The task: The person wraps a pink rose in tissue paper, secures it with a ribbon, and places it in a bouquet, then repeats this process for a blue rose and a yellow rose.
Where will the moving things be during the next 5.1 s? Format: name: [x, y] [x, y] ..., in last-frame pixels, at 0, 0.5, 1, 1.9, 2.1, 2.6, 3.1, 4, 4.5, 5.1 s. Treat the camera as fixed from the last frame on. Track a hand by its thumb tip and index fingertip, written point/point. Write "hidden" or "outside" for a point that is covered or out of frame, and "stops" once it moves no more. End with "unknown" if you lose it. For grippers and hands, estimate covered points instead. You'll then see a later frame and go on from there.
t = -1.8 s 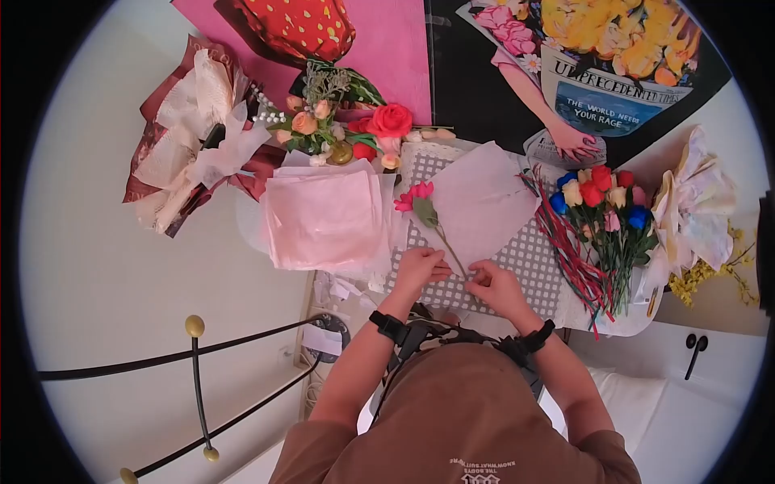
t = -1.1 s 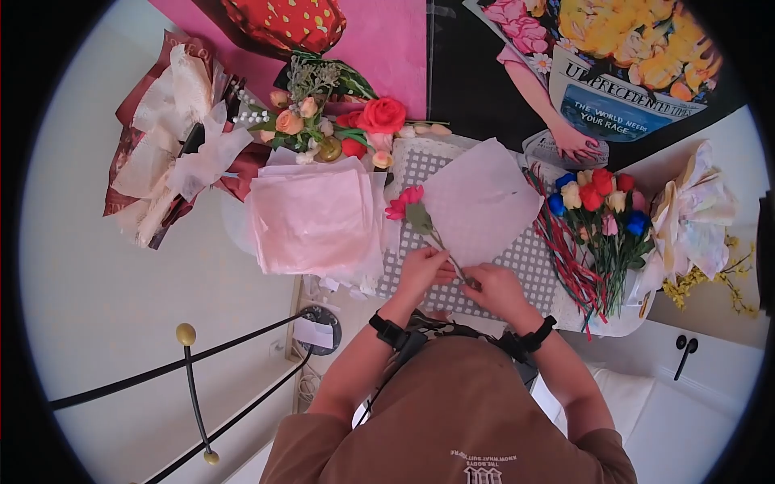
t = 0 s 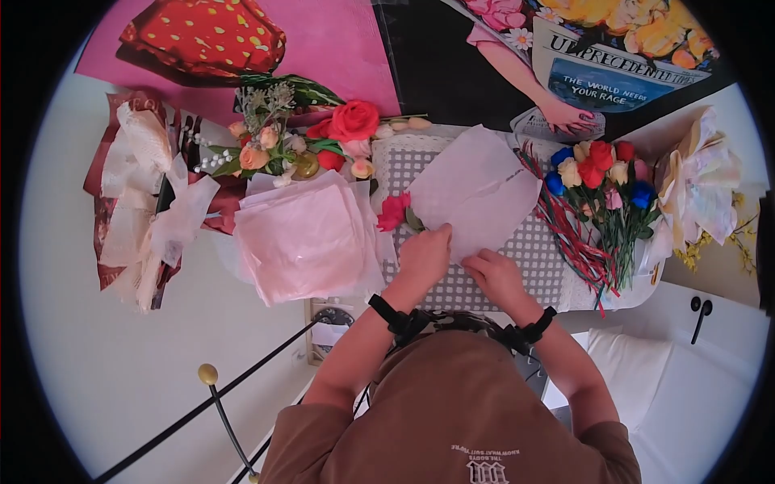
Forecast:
pink rose: [396, 213] [401, 207] [411, 218] [411, 216] [415, 212] [417, 213] [413, 213] [416, 210] [413, 206] [418, 203]
left hand: [444, 246]/[442, 246] [445, 258]/[448, 252] [449, 266]/[451, 263] [449, 257]/[451, 256] [449, 266]/[453, 260] [450, 269]/[457, 259] [445, 257]/[444, 245] [443, 254]/[442, 228] [423, 242]/[423, 203] [437, 261]/[430, 244]

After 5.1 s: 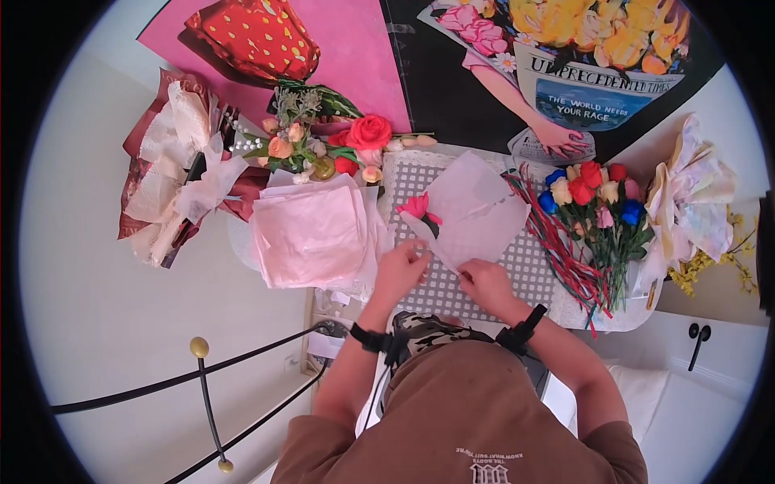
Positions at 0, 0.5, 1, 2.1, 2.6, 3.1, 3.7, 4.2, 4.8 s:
pink rose: [418, 208] [417, 203] [420, 215] [431, 207] [437, 203] [433, 193] [434, 197] stops
pale pink tissue paper sheet: [471, 213] [467, 221] [470, 232] [463, 247] [460, 245] [468, 218] [467, 225] [458, 244] [462, 245]
left hand: [430, 261]/[426, 247] [440, 267]/[446, 272] [431, 279]/[433, 284] [435, 278]/[434, 282] [434, 274]/[429, 279] [443, 258]/[442, 267] [442, 268]/[440, 274] [436, 275]/[435, 280] [438, 276]/[434, 281]
right hand: [463, 279]/[464, 273] [449, 281]/[448, 276] [435, 229]/[430, 230] [434, 223]/[437, 219] [469, 204]/[467, 191] [446, 288]/[450, 273] [462, 266]/[458, 261] [451, 220]/[449, 186] [451, 211]/[458, 194]

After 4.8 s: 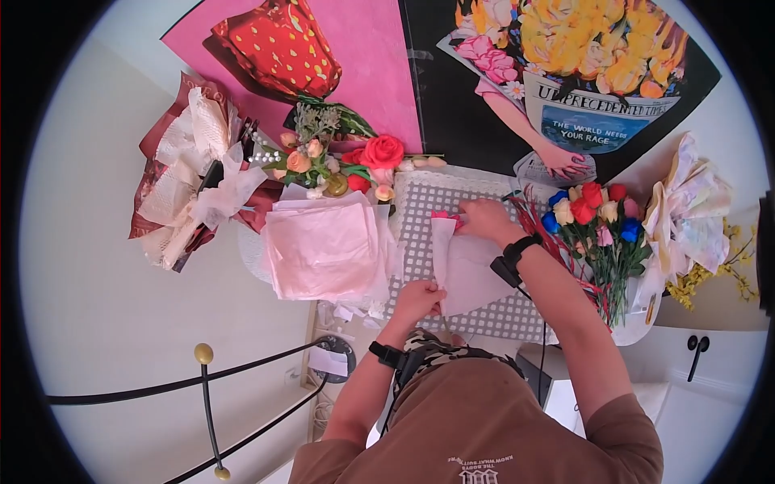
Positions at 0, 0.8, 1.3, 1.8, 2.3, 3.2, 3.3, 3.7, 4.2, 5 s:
pink rose: [448, 218] [461, 211] [460, 212] [468, 215] [456, 210] [456, 194] [454, 193] [452, 195] [456, 201] [474, 198]
pale pink tissue paper sheet: [469, 263] [481, 257] [478, 261] [484, 259] [480, 236] [481, 233] [480, 231] [473, 231] [470, 237] [488, 241]
left hand: [445, 292]/[441, 297] [445, 284]/[438, 286] [455, 291]/[443, 291] [457, 298]/[444, 295] [459, 294]/[448, 294] [465, 275]/[461, 279] [468, 272]/[465, 276] [458, 274]/[454, 277] [458, 282]/[453, 285] [452, 278]/[443, 276]
right hand: [459, 230]/[466, 214] [483, 219]/[483, 206] [473, 224]/[479, 209] [492, 216]/[501, 208] [459, 259]/[459, 260] [467, 294]/[470, 287] [465, 292]/[473, 286] [512, 253]/[502, 255] [487, 225]/[478, 227] [523, 214]/[510, 221]

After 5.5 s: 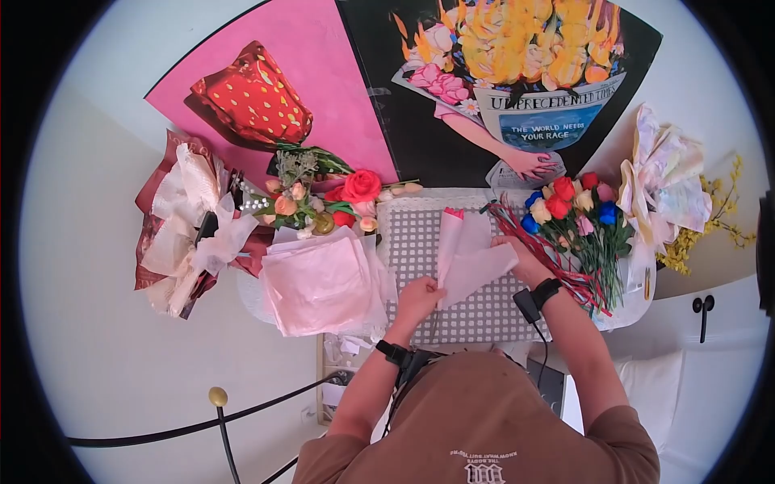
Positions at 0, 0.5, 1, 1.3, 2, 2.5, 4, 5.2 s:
pink rose: [454, 213] [454, 189] [441, 126] [446, 127] [516, 160] [502, 163] [439, 104] [473, 134]
pale pink tissue paper sheet: [469, 254] [477, 236] [496, 176] [507, 172] [523, 228] [514, 221] [506, 152] [510, 179]
left hand: [444, 292]/[437, 292] [442, 271]/[434, 274] [470, 242]/[461, 245] [477, 247]/[465, 246] [459, 256]/[460, 247] [451, 245]/[452, 236] [477, 226]/[471, 213] [480, 242]/[479, 227]
right hand: [488, 252]/[487, 249] [497, 237]/[489, 211] [472, 291]/[475, 243] [485, 250]/[481, 235] [610, 170]/[591, 132] [555, 184]/[546, 169] [493, 235]/[495, 219] [505, 241]/[509, 220]

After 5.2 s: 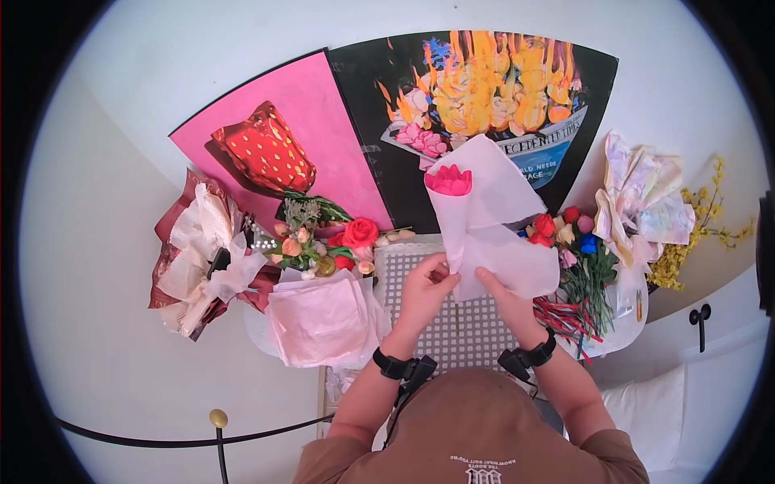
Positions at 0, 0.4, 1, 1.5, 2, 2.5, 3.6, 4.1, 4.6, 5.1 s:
pink rose: [449, 183] [449, 185] [452, 173] [405, 184] [402, 180] [421, 191] [417, 182] [458, 208] [505, 287] [485, 228]
pale pink tissue paper sheet: [483, 219] [480, 219] [477, 216] [450, 217] [442, 231] [451, 236] [447, 228] [464, 256] [490, 302] [473, 256]
left hand: [459, 277]/[458, 264] [459, 278]/[456, 268] [461, 271]/[458, 268] [454, 274]/[455, 267] [449, 268]/[452, 258] [447, 289]/[454, 274] [453, 272]/[454, 259] [448, 301]/[455, 291] [445, 342]/[456, 332] [445, 302]/[449, 293]
right hand: [480, 274]/[484, 256] [482, 275]/[486, 257] [466, 288]/[463, 282] [465, 292]/[459, 291] [465, 294]/[461, 291] [468, 303]/[463, 285] [455, 296]/[462, 276] [475, 302]/[468, 282] [509, 264]/[474, 215] [509, 218]/[495, 209]

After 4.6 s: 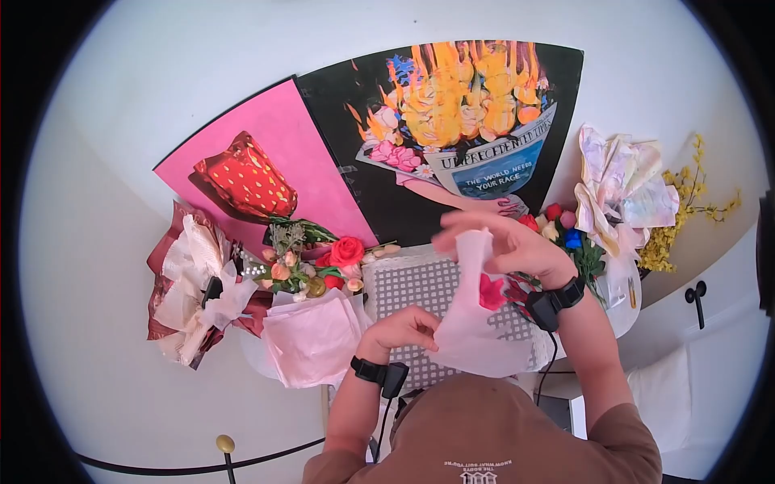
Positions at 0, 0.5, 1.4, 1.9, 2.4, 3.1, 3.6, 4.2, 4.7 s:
pink rose: [490, 292] [466, 235] hidden hidden [378, 185] [392, 183] hidden hidden hidden
pale pink tissue paper sheet: [475, 309] [455, 265] [405, 236] [421, 215] [405, 213] [404, 214] [416, 205] [440, 223] [414, 266]
left hand: [436, 351]/[446, 340] [434, 312]/[436, 302] [424, 274]/[423, 248] [430, 287]/[442, 265] [432, 274]/[432, 260] [437, 276]/[440, 264] [442, 278]/[447, 272] [445, 303]/[453, 300] [412, 317]/[415, 315]
right hand: [487, 270]/[448, 226] [485, 225]/[470, 217] [435, 307]/[431, 304] [445, 302]/[436, 308] [447, 295]/[445, 294] [446, 294]/[446, 296] [449, 297]/[448, 304] [454, 321]/[445, 325] [518, 303]/[520, 299]

